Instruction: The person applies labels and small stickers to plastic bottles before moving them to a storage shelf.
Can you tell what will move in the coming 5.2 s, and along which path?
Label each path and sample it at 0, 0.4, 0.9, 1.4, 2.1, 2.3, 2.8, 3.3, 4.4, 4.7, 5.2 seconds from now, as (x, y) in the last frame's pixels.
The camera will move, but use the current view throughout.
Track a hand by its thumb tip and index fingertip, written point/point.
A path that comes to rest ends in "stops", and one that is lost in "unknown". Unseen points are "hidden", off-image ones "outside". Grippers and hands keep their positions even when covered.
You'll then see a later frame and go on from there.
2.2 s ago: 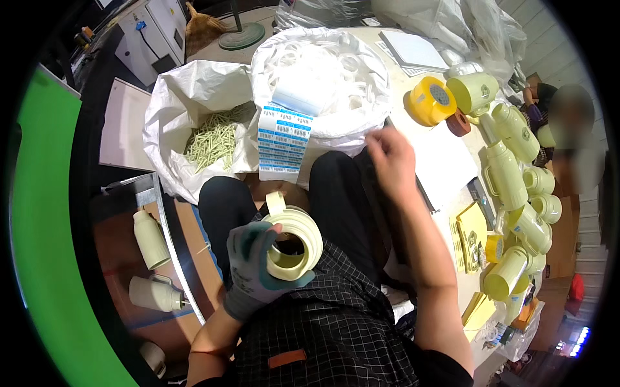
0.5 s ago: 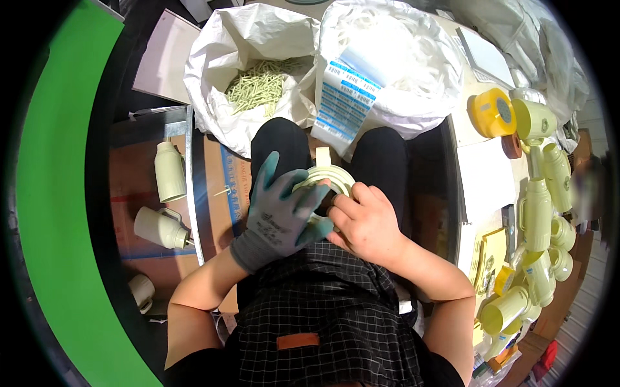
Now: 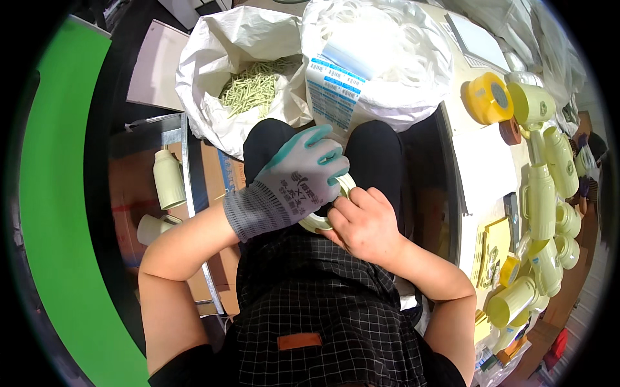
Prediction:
pale green thermos jug: (327, 198) (345, 210) (338, 206) (330, 216) (332, 205) (333, 206) (330, 204) (330, 202) (327, 199) (332, 199) (331, 205)
blue barcode sticker: hidden hidden hidden hidden (281, 182) (285, 189) (268, 168) hidden hidden hidden hidden
blank white backing sheet: (484, 164) (484, 164) (484, 164) (484, 164) (484, 164) (484, 164) (484, 164) (484, 164) (418, 254) hidden hidden
left hand: (331, 180)/(335, 168) (352, 183)/(361, 161) (320, 75)/(314, 57) (302, 77)/(297, 69) (268, 189)/(266, 183) (271, 193)/(270, 187) (259, 215)/(253, 185) (320, 231)/(332, 205) (304, 234)/(317, 206) (302, 220)/(320, 197) (439, 215)/(458, 190)
right hand: (330, 233)/(340, 221) (342, 245)/(372, 228) (386, 268)/(405, 227) (362, 272)/(380, 205) (347, 270)/(382, 214) (349, 272)/(385, 215) (400, 233)/(406, 174) (420, 167)/(433, 159) (443, 242)/(439, 238) (423, 241)/(419, 238) (491, 276)/(500, 268)

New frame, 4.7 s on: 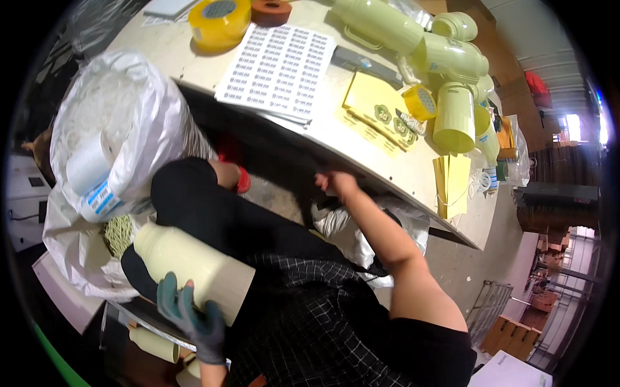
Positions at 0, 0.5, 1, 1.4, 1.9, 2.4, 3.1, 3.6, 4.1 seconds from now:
pale green thermos jug: (194, 271) (198, 275) (198, 275) (198, 275) (185, 267) (204, 267) (204, 269) (187, 283) (203, 279)
small craft knife: hidden (400, 118) (353, 139) (291, 169) (190, 225) (188, 242) (196, 239) (208, 232) (344, 131)
small logo sticker: hidden hidden hidden hidden (188, 242) (191, 267) (193, 264) (172, 280) hidden
left hand: (203, 303)/(186, 282) (279, 162)/(268, 123) (286, 160)/(273, 131) (288, 159)/(276, 133) (244, 292)/(233, 285) (224, 295)/(223, 303) (230, 300)/(205, 289) (143, 253)/(118, 243) (135, 247)/(111, 232)
right hand: (323, 169)/(317, 171) (409, 123)/(408, 108) (262, 80)/(274, 78) (255, 80)/(273, 80) (186, 237)/(195, 221) (188, 260)/(194, 240) (193, 258)/(201, 238) (194, 250)/(210, 231) (339, 131)/(347, 140)

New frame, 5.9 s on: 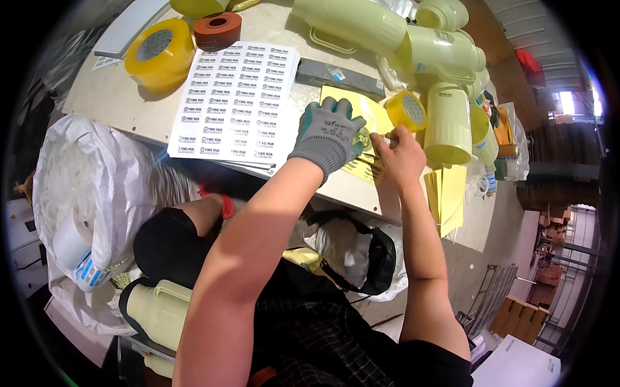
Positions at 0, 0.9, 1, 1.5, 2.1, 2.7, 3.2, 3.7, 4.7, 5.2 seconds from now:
pale green thermos jug: (165, 312) (165, 312) (165, 312) (165, 312) (189, 323) (188, 326) (186, 331) (242, 82) hidden hidden
pale green thermos jug: outside outside outside outside outside outside outside outside (221, 382) outside
small craft knife: (390, 141) (383, 141) (382, 141) hidden hidden (197, 304) (195, 262) hidden hidden hidden
green flower sticker: (363, 138) (363, 138) (363, 141) (332, 188) (194, 326) (200, 323) (199, 330) hidden hidden hidden
left hand: (356, 147)/(358, 124) (353, 154)/(359, 121) (353, 156)/(360, 122) (295, 224)/(305, 189) (246, 341)/(211, 346) (245, 340)/(217, 333) (230, 352)/(214, 344) (247, 336)/(211, 344) (211, 376)/(201, 384) (180, 380)/(170, 375)
right hand: (375, 136)/(392, 140) (374, 135)/(388, 140) (371, 137)/(388, 142) (339, 177)/(339, 183) (185, 320)/(210, 313) (190, 322)/(209, 300) (189, 279)/(184, 251) (312, 79)/(297, 85) (165, 147)/(123, 133) (181, 380)/(129, 329)

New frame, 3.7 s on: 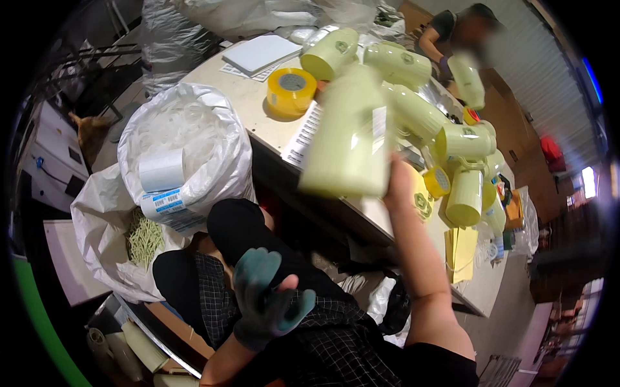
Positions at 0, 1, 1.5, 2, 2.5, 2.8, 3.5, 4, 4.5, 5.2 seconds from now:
pale green thermos jug: (351, 134) hidden hidden (391, 63) stops
pale green thermos jug: outside outside (141, 370) (137, 366) (81, 357) (65, 312) (117, 342) (128, 351) (139, 347) (132, 340)
translucent plastic ring: hidden hidden hidden hidden hidden hidden (175, 288) (194, 305) (201, 311) hidden
pale green plastic sprue: hidden hidden hidden (243, 333) (176, 324) hidden hidden hidden hidden hidden
left hand: (303, 294)/(286, 273) (185, 379)/(167, 382) (179, 344)/(169, 335) (239, 328)/(211, 312) (180, 315)/(132, 317) (138, 289)/(94, 306) (227, 311)/(189, 299) (216, 315)/(191, 303) (227, 322)/(207, 316) (204, 323)/(188, 310)
right hand: (385, 146)/(374, 148) (303, 146)/(292, 122) (216, 314)/(189, 253) (219, 332)/(190, 295) (175, 322)/(138, 298) (165, 237)/(142, 228) (200, 308)/(192, 297) (230, 325)/(208, 313) (239, 319)/(207, 312) (236, 329)/(222, 315)

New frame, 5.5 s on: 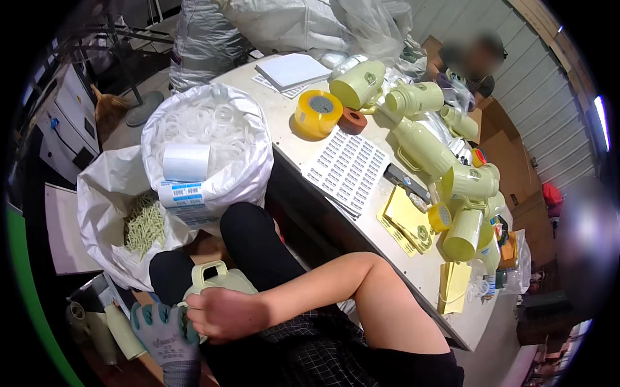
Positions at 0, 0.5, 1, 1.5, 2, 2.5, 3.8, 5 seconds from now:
pale green thermos jug: (219, 290) (217, 291) (239, 299) (247, 303) (251, 295) (232, 284) (219, 287) (229, 295)
small craft knife: hidden hidden hidden hidden hidden hidden (408, 196) (340, 170)
left hand: (185, 322)/(175, 313) (188, 322)/(179, 322) (204, 310)/(187, 290) (180, 199)/(172, 187) (173, 205)/(167, 201) (177, 304)/(171, 299) (253, 328)/(249, 302) (325, 231)/(328, 202)
right hand: (213, 337)/(204, 321) (215, 342)/(208, 329) (263, 327)/(250, 302) (308, 320)/(281, 281) (307, 323)/(282, 268) (275, 318)/(254, 287) (417, 207)/(418, 199) (328, 165)/(341, 170)

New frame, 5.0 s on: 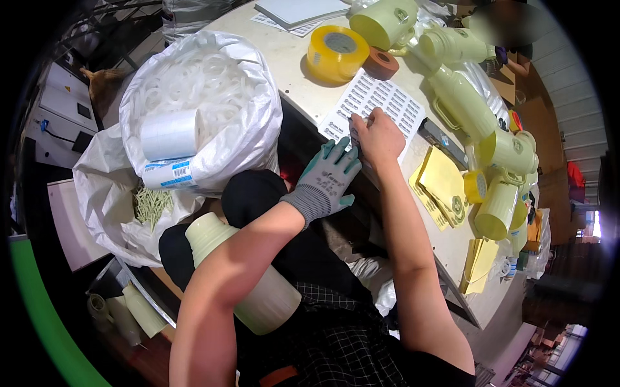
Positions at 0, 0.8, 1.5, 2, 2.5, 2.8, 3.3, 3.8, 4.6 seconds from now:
pale green thermos jug: (242, 274) (252, 270) (253, 270) (251, 271) (245, 275) (243, 275) (228, 285) (237, 279) (231, 252)
small craft knife: (369, 122) (261, 246) (266, 250) (262, 250) (266, 244) (274, 239) (282, 232) (386, 206) (461, 215)
left hand: (350, 196)/(354, 161) (262, 306)/(259, 310) (268, 307)/(265, 309) (270, 308)/(266, 309) (265, 306)/(257, 302) (266, 308)/(250, 293) (220, 287)/(199, 274) (183, 239)/(174, 224) (442, 205)/(446, 191)
right hand: (354, 116)/(370, 123) (249, 266)/(267, 243) (257, 266)/(273, 244) (250, 269)/(271, 247) (252, 265)/(274, 242) (261, 251)/(283, 229) (262, 249)/(284, 231) (383, 209)/(388, 214) (457, 208)/(462, 215)

